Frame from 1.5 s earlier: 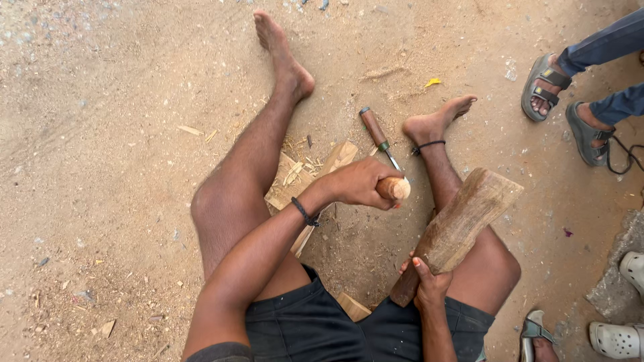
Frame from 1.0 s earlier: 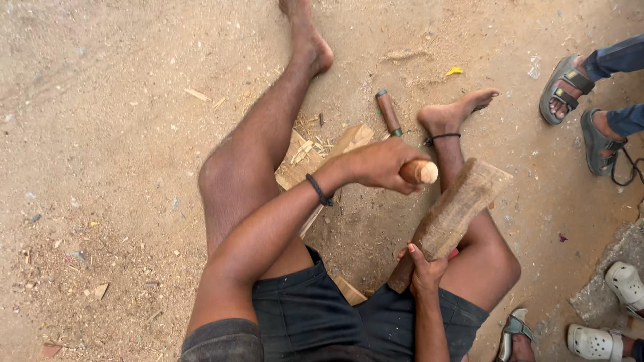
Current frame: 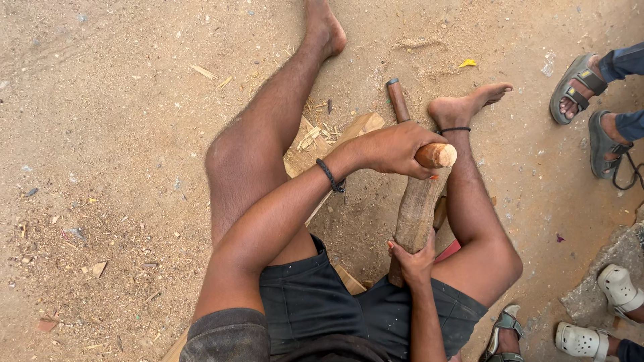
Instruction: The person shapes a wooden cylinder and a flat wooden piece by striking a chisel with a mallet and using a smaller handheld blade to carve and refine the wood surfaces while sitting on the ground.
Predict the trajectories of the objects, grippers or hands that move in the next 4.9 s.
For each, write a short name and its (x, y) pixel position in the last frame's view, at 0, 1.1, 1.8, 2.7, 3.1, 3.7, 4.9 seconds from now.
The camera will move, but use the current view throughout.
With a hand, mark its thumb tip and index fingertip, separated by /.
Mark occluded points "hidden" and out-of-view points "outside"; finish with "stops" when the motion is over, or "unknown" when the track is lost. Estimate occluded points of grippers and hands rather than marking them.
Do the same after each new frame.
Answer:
wooden mallet: (418, 211) (584, 292) (571, 278) (540, 230) (549, 236) (577, 307) (362, 178)
putty knife with wooden handle: (434, 156) (445, 164) (429, 145) (433, 163) (437, 158) (441, 161) (460, 135)
left hand: (434, 182)/(444, 151) (432, 187)/(438, 168) (425, 173)/(426, 152) (427, 189)/(440, 163) (430, 185)/(440, 161) (432, 186)/(448, 162) (488, 140)/(470, 112)
right hand: (392, 242)/(414, 224) (524, 262)/(558, 258) (522, 272)/(565, 264) (460, 257)/(506, 251) (466, 255)/(506, 250) (508, 276)/(561, 270) (412, 174)/(436, 153)

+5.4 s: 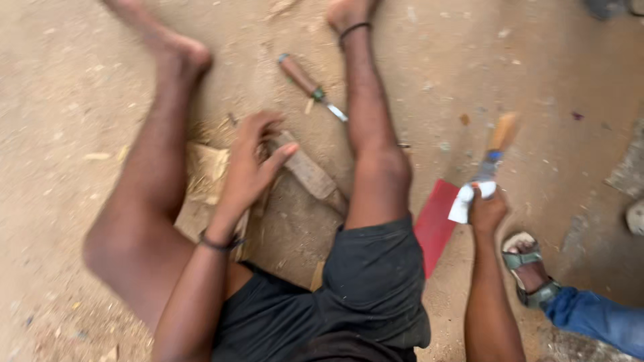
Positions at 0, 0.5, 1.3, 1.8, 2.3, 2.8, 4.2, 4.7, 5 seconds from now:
wooden mallet: (312, 176) (312, 176) (312, 176) (312, 176) (344, 195) (344, 197) (349, 193) (348, 184) (351, 195)
putty knife with wooden handle: (488, 166) (469, 206) (410, 297) hidden hidden hidden hidden hidden hidden
large teal chisel with metal-ringed wooden handle: hidden hidden (510, 165) (276, 183) (300, 185) (298, 193) (337, 192) (334, 172) (340, 198)
left hand: (301, 146)/(286, 114) (272, 168)/(256, 142) (345, 232)/(319, 140) (295, 204)/(284, 180) (320, 209)/(312, 179) (315, 220)/(314, 191) (342, 212)/(338, 185) (342, 197)/(342, 154) (343, 218)/(348, 182)
right hand: (474, 187)/(482, 194) (451, 200)/(468, 199) (495, 157)/(540, 163) (346, 201)/(357, 174) (335, 204)/(357, 186) (331, 212)/(359, 188) (347, 213)/(366, 193) (351, 214)/(371, 187) (350, 212)/(369, 189)

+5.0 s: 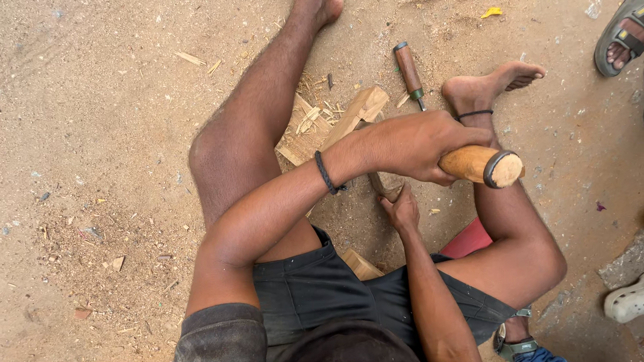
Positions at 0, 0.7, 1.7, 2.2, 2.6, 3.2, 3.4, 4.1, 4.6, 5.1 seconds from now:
wooden mallet: (384, 183) (396, 177) outside (635, 338) outside outside outside outside (488, 170) (447, 150)
large teal chisel with metal-ringed wooden handle: (471, 165) (465, 144) (457, 136) (477, 140) (443, 114) (423, 121) (431, 113) (427, 122) (396, 123) (353, 65)
left hand: (457, 185)/(485, 153) (459, 169)/(480, 137) (454, 170)/(481, 138) (463, 165)/(485, 134) (433, 156)/(456, 121) (425, 153)/(444, 120) (426, 150)/(446, 119) (418, 150)/(433, 124) (405, 144)/(406, 123) (390, 83)/(373, 73)
right hand: (380, 198)/(404, 183) (390, 193)/(413, 174) (552, 263)/(635, 256) (488, 235)/(552, 217) (603, 284)/outside (578, 265)/(632, 263) (642, 264)/outside (524, 209)/(593, 201) (408, 200)/(437, 187) (418, 172)/(425, 167)

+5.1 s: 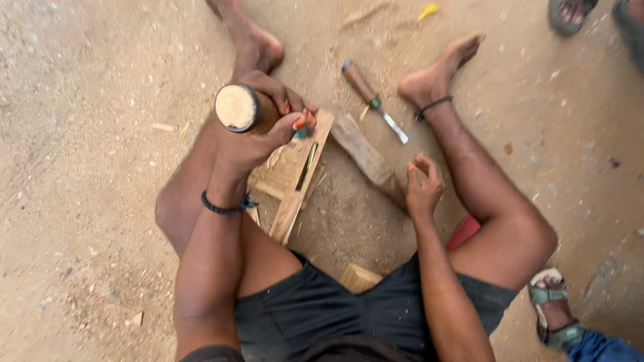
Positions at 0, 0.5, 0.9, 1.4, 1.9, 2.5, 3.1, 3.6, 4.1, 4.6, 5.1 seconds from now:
large teal chisel with metal-ringed wooden handle: (257, 114) (322, 155) (335, 154) (361, 168) hidden hidden (332, 175) (323, 173) (316, 164) (309, 155) (302, 145)
left hand: (298, 119)/(281, 113) (348, 173)/(341, 152) (358, 173)/(348, 151) (374, 196)/(378, 167) (370, 190)/(374, 170) (377, 175)/(386, 136) (348, 184)/(357, 150) (350, 181)/(356, 154) (344, 165)/(356, 121) (355, 171)/(370, 130) (332, 147)/(325, 132)
right hand: (409, 171)/(415, 164) (394, 179)/(391, 177) (412, 173)/(410, 172) (526, 189)/(498, 132) (288, 159)/(304, 147) (370, 99)/(366, 102) (351, 109)/(356, 105) (295, 139)/(312, 139) (255, 118)/(288, 111) (274, 133)/(304, 126) (273, 141)/(298, 144)

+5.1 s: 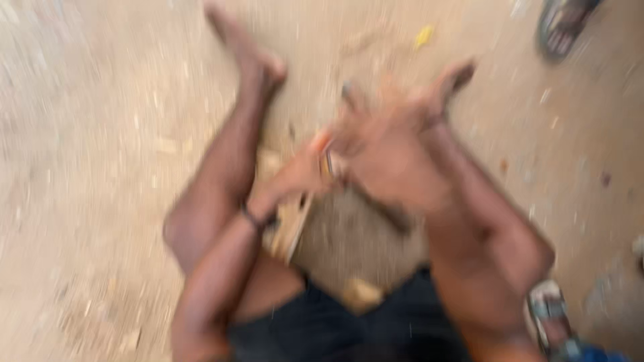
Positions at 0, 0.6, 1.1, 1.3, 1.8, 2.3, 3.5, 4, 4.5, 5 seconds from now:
large teal chisel with metal-ringed wooden handle: (328, 163) (313, 172) (352, 186) (372, 196) (385, 193) (397, 200) (396, 200) (402, 197) (400, 203) (388, 218)
left hand: (355, 166)/(349, 152) (338, 187)/(329, 174) (367, 214)/(366, 186) (379, 218)/(384, 189) (391, 215)/(392, 191) (397, 218)/(405, 186) (397, 219)/(404, 191) (399, 216)/(406, 186) (397, 222)/(408, 193) (393, 223)/(403, 198)
right hand: (314, 154)/(331, 159) (414, 237)/(415, 231) (386, 224)/(392, 201) (363, 203)/(367, 185) (366, 205)/(372, 182) (371, 207)/(379, 180) (366, 200)/(377, 174) (362, 202)/(368, 169) (358, 131)/(366, 113) (315, 173)/(314, 159)

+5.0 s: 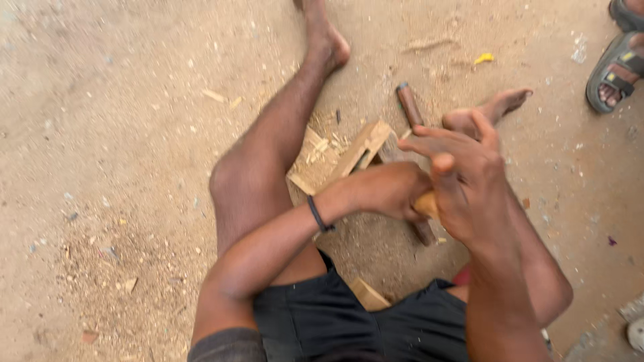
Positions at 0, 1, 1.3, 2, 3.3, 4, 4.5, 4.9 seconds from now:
large teal chisel with metal-ringed wooden handle: (427, 204) (445, 185) (443, 204) (413, 185) hidden (401, 149) (396, 150) hidden
left hand: (430, 210)/(448, 187) (435, 202)/(452, 176) (429, 219)/(448, 193) (410, 205)/(424, 182) (373, 170)/(393, 115) (406, 172)/(417, 148) (401, 176)/(406, 155) (426, 178)/(444, 132)
right hand: (438, 136)/(397, 125) (515, 168)/(494, 133) (477, 78)/(548, 66) (468, 85)/(460, 89) (355, 122)/(372, 153) (449, 150)/(439, 127) (493, 47)/(489, 63) (375, 118)/(382, 119)

